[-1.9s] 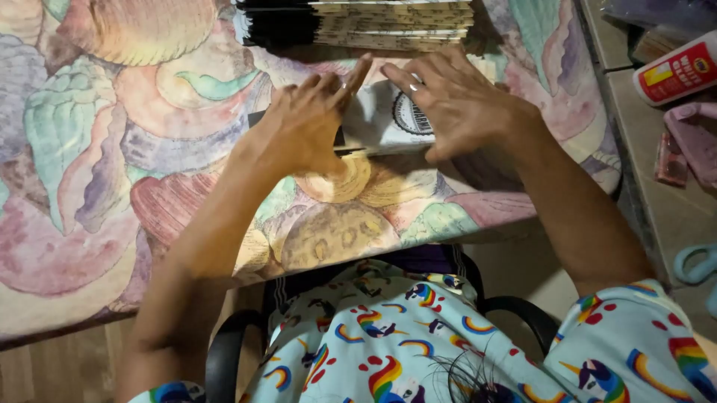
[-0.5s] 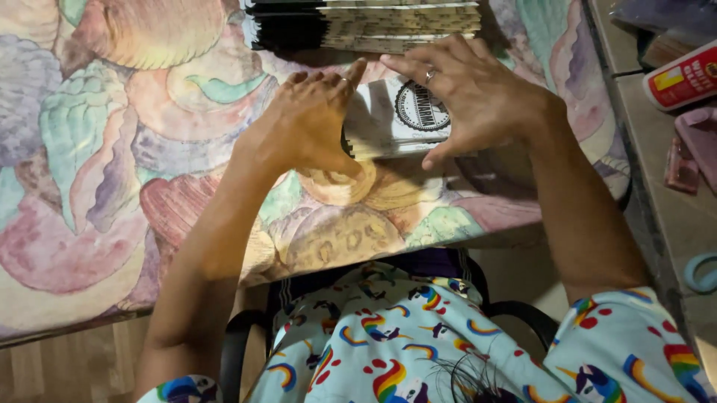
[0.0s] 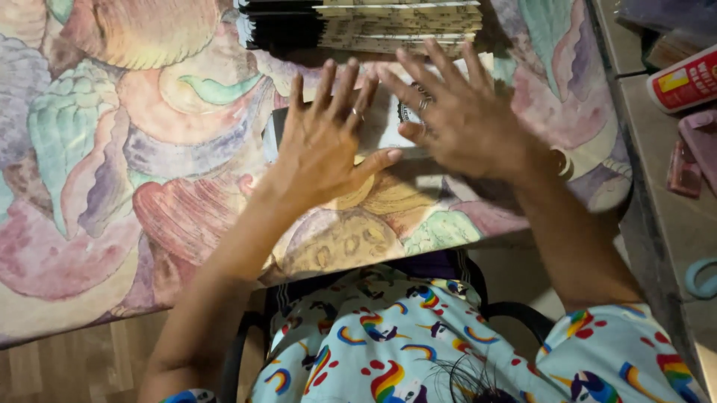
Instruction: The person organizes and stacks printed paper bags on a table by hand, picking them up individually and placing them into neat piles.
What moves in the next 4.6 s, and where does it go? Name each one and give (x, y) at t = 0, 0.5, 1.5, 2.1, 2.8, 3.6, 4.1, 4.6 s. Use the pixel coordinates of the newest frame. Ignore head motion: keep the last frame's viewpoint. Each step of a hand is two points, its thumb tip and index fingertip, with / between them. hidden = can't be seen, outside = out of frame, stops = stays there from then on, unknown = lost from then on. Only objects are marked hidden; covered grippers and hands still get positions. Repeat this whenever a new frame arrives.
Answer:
bundle of nested paper bags: hidden outside (397, 70) (409, 162) (416, 192) (150, 205) (334, 206) (349, 216)
printed shawarma paper bag: hidden hidden hidden hidden hidden (422, 90) (382, 129) (382, 129)
left hand: (402, 153)/(373, 72) (360, 144)/(330, 88) (347, 129)/outside (381, 257)/(346, 156) (365, 266)/(357, 179) (131, 301)/(74, 230) (284, 285)/(269, 202) (301, 287)/(283, 210)
right hand: (395, 127)/(383, 69) (417, 149)/(440, 71) (448, 78)/(449, 70) (560, 170)/(549, 171) (484, 159)/(488, 134) (546, 86)/(547, 66) (457, 149)/(456, 125) (490, 117)/(484, 121)

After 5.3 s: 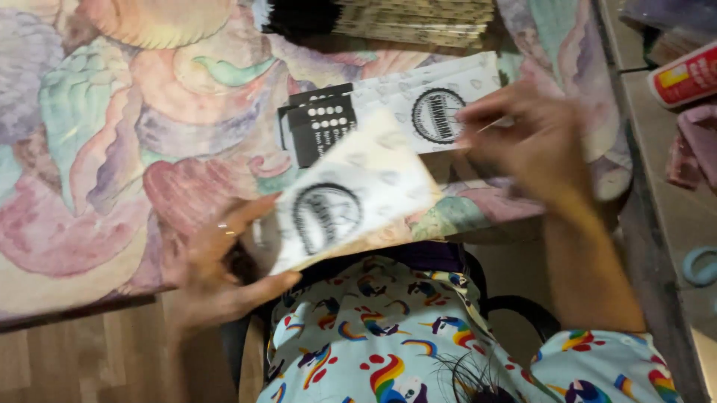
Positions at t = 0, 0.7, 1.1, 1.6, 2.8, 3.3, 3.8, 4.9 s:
bundle of nested paper bags: (342, 201) (271, 189) (282, 198) (372, 208) (159, 206) (351, 203) (235, 201) (305, 210)
printed shawarma paper bag: hidden (449, 110) (400, 112) (400, 112) hidden hidden hidden hidden
printed shawarma paper bag: hidden hidden hidden hidden (416, 77) (391, 99) hidden hidden
printed shawarma paper bag: hidden hidden hidden hidden hidden hidden (432, 113) (380, 113)
left hand: (294, 278)/(275, 202) (240, 273)/(204, 213) (246, 285)/(205, 217) (326, 270)/(305, 192) (146, 294)/(86, 238) (293, 272)/(274, 201) (207, 280)/(172, 224) (268, 274)/(232, 210)
right hand: (465, 133)/(465, 116) (526, 60)/(525, 63) (503, 81)/(503, 75) (450, 156)/(460, 169) (532, 69)/(530, 52) (435, 160)/(435, 134) (538, 69)/(536, 60) (506, 76)/(509, 78)

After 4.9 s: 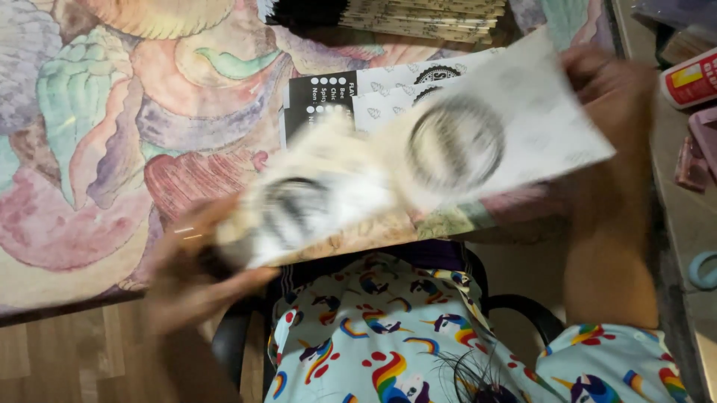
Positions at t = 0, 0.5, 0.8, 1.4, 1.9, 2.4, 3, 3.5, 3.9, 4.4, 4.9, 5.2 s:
bundle of nested paper bags: (308, 207) (309, 204) (382, 204) (172, 199) (360, 204) (337, 204) (281, 194) (381, 200) (310, 206) (282, 195) (380, 198) (272, 183)
printed shawarma paper bag: (459, 140) (403, 116) (403, 116) hidden hidden hidden hidden hidden hidden hidden hidden hidden
printed shawarma paper bag: hidden hidden hidden (432, 83) (400, 99) (400, 99) hidden hidden hidden hidden hidden hidden
printed shawarma paper bag: hidden hidden hidden hidden hidden (437, 154) (401, 106) (401, 106) (401, 106) hidden hidden hidden
printed shawarma paper bag: hidden hidden hidden hidden hidden hidden hidden hidden (434, 149) (398, 114) (398, 114) hidden
left hand: (270, 271)/(234, 206) (274, 282)/(238, 207) (341, 267)/(319, 186) (168, 281)/(102, 222) (321, 265)/(296, 189) (311, 267)/(279, 194) (247, 271)/(207, 209) (336, 261)/(312, 185) (288, 262)/(258, 195) (249, 279)/(213, 211) (330, 257)/(309, 183) (232, 271)/(198, 203)
right hand: (518, 74)/(521, 76) (490, 101)/(489, 113) (444, 159)/(445, 141) (538, 70)/(547, 50) (429, 181)/(431, 159) (508, 98)/(499, 120) (551, 67)/(547, 57) (456, 157)/(455, 136) (545, 66)/(524, 86) (545, 73)/(537, 56) (460, 148)/(457, 131) (568, 39)/(570, 40)

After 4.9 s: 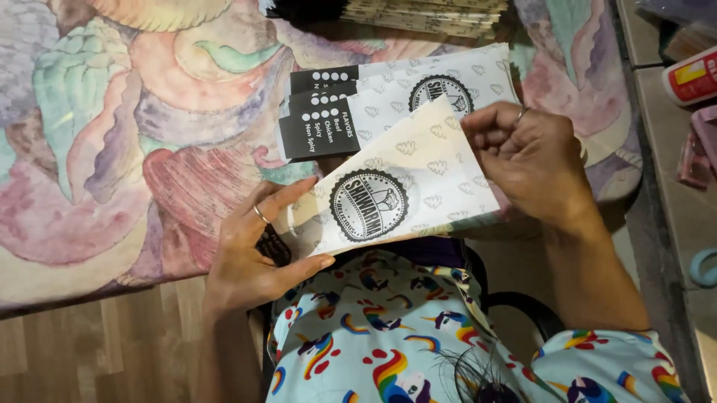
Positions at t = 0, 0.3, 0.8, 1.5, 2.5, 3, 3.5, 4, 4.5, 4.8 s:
stack of printed paper bags: (394, 101) (394, 101) (394, 101) (426, 104) (409, 98) stops
bundle of nested paper bags: (381, 196) (272, 181) (301, 81) hidden hidden hidden hidden hidden hidden hidden
bundle of nested paper bags: hidden hidden hidden hidden hidden hidden hidden hidden outside (412, 59)
printed shawarma paper bag: hidden (466, 95) (435, 115) hidden hidden hidden hidden hidden hidden hidden
left hand: (331, 255)/(310, 180) (232, 268)/(197, 200) (244, 161)/(215, 91) (398, 173)/(404, 42) (375, 129)/(382, 82) (370, 131)/(378, 97) (368, 130)/(379, 90) (341, 128)/(294, 71) (346, 130)/(269, 50) (362, 153)/(301, 19)
right hand: (461, 146)/(459, 129) (572, 36)/(574, 37) (520, 81)/(521, 73) (462, 179)/(433, 51) (433, 136)/(426, 116) (392, 132)/(392, 94) (427, 118)/(431, 67) (439, 137)/(482, 56) (449, 6)/outside (448, 56)/(452, 44)

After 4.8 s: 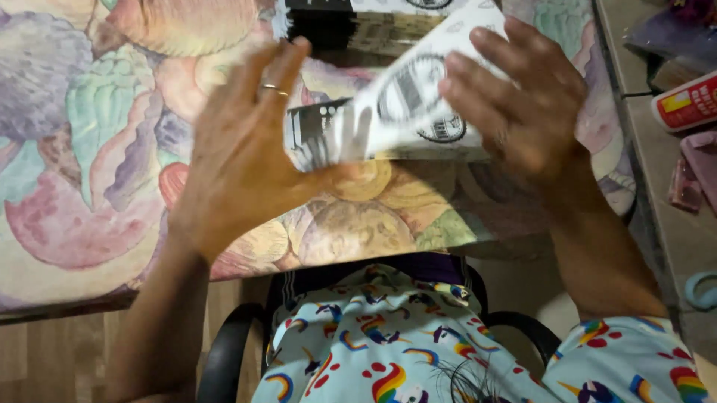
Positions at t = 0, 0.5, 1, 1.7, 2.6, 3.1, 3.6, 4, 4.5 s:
bundle of nested paper bags: (409, 90) (371, 154) (115, 180) (175, 170) (416, 188) (415, 200) (374, 204) (158, 188) (369, 201)
printed shawarma paper bag: hidden hidden hidden hidden hidden hidden (453, 174) (432, 105) (397, 113)
left hand: (362, 172)/(311, 54) (342, 279)/(310, 203) (184, 294)/(121, 212) (202, 280)/(180, 232) (365, 241)/(366, 162) (355, 264)/(348, 178) (321, 261)/(316, 184) (153, 272)/(103, 211) (309, 267)/(303, 190)
right hand: (442, 87)/(445, 77) (453, 259)/(444, 229) (405, 223)/(392, 210) (420, 278)/(405, 267) (546, 212)/(556, 193) (489, 172)/(490, 145) (488, 159)/(477, 140) (543, 96)/(544, 89) (446, 170)/(447, 148)

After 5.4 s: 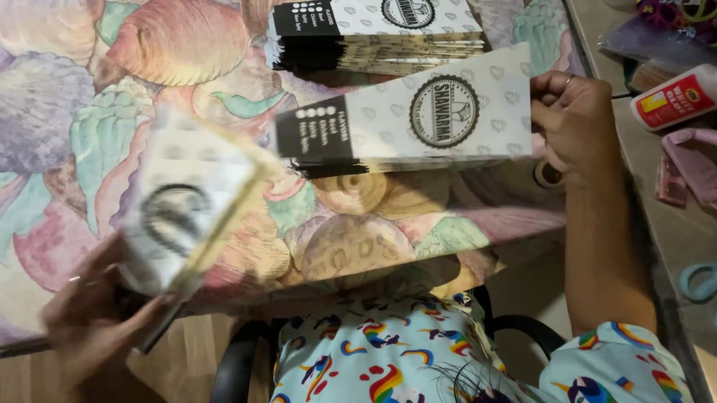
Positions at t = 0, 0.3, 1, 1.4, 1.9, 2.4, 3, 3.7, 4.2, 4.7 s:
bundle of nested paper bags: (188, 215) (251, 206) (376, 212) (364, 208) (146, 221) (343, 206) (342, 209) (317, 214) (361, 208) (181, 216)
printed shawarma paper bag: (406, 116) (388, 120) (388, 120) (388, 120) hidden hidden hidden hidden hidden hidden
printed shawarma paper bag: hidden hidden hidden hidden (411, 107) (375, 113) (375, 113) hidden hidden hidden
printed shawarma paper bag: hidden hidden hidden hidden hidden hidden (425, 165) (382, 120) (382, 120) hidden
printed shawarma paper bag: hidden hidden hidden hidden hidden hidden hidden hidden (435, 173) (403, 120)
left hand: (176, 292)/(129, 238) (216, 296)/(186, 228) (325, 283)/(307, 201) (314, 276)/(293, 202) (145, 306)/(83, 242) (287, 281)/(262, 203) (299, 277)/(277, 199) (271, 284)/(249, 213) (310, 273)/(293, 196) (174, 291)/(121, 229)
right hand: (521, 103)/(519, 95) (518, 97)/(518, 89) (441, 169)/(439, 150) (431, 153)/(436, 149) (504, 105)/(503, 91) (417, 180)/(411, 158) (447, 147)/(445, 133) (451, 140)/(449, 132) (442, 165)/(434, 157) (503, 106)/(502, 97)

